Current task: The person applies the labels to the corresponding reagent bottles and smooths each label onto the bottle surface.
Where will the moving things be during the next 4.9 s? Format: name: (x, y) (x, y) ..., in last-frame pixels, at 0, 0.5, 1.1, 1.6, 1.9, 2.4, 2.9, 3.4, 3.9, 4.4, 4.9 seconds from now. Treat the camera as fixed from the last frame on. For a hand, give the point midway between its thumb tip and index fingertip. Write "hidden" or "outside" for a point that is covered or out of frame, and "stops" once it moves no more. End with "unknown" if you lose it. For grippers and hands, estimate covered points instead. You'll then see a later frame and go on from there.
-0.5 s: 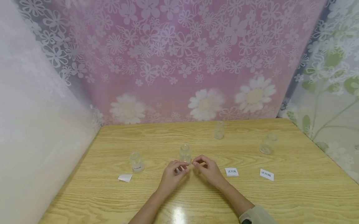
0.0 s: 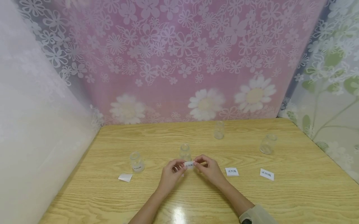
left hand: (189, 165) (187, 164) (185, 161) (185, 161) (186, 160) (184, 155) stops
right hand: (198, 162) (196, 162) (195, 160) (194, 159) (194, 159) (194, 155) stops

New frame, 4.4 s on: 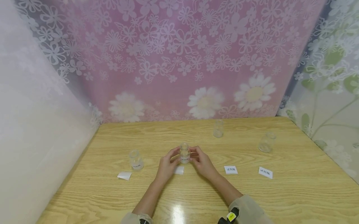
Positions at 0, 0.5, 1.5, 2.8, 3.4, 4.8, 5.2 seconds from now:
small clear glass bottle: (219, 129) (219, 129) (219, 129) (220, 134) (225, 140) (229, 151) (229, 152)
left hand: (184, 153) (184, 153) (205, 132) (222, 132) (226, 138) (229, 150) (228, 150)
right hand: (193, 154) (193, 153) (226, 128) (228, 131) (232, 138) (236, 149) (239, 149)

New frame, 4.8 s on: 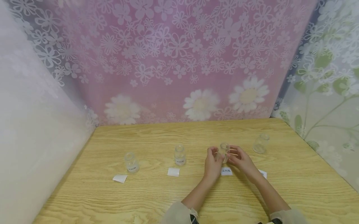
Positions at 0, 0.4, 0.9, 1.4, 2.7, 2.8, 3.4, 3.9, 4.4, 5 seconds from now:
left hand: (224, 151) (223, 151) (227, 170) (227, 170) (226, 165) (227, 165) (228, 166) (229, 166) (229, 165) (223, 163)
right hand: (231, 150) (234, 150) (230, 168) (230, 170) (233, 163) (233, 163) (234, 162) (230, 167) (231, 166) (233, 165)

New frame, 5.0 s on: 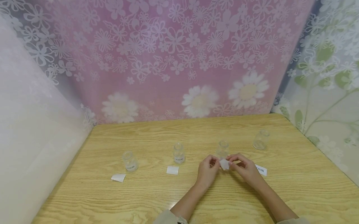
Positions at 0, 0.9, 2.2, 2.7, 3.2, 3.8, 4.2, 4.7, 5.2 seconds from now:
white label backing paper: (223, 164) (216, 161) (218, 170) stops
left hand: (223, 161) (213, 158) (214, 163) (226, 162) (231, 162) (229, 162) (226, 161) stops

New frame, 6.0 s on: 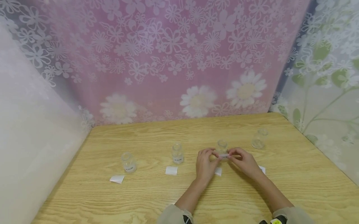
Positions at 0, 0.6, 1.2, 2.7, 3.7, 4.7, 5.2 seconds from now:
left hand: (224, 158) (223, 157) (222, 155) (222, 149) (220, 149) (221, 147) (240, 138)
right hand: (232, 155) (231, 155) (231, 154) (227, 151) (229, 152) (232, 148) (265, 134)

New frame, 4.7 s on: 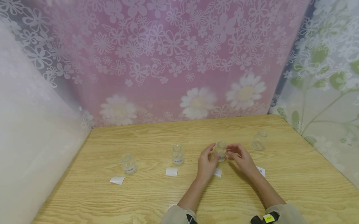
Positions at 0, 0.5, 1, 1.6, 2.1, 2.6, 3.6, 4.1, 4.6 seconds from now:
small clear glass bottle: (259, 141) (259, 141) (260, 140) (257, 141) (258, 147) (258, 151) stops
left hand: (221, 148) (240, 139) (258, 141) (258, 140) (259, 144) (260, 149) (259, 169) stops
right hand: (232, 149) (264, 135) (272, 137) (268, 139) (268, 144) (267, 148) (265, 169) stops

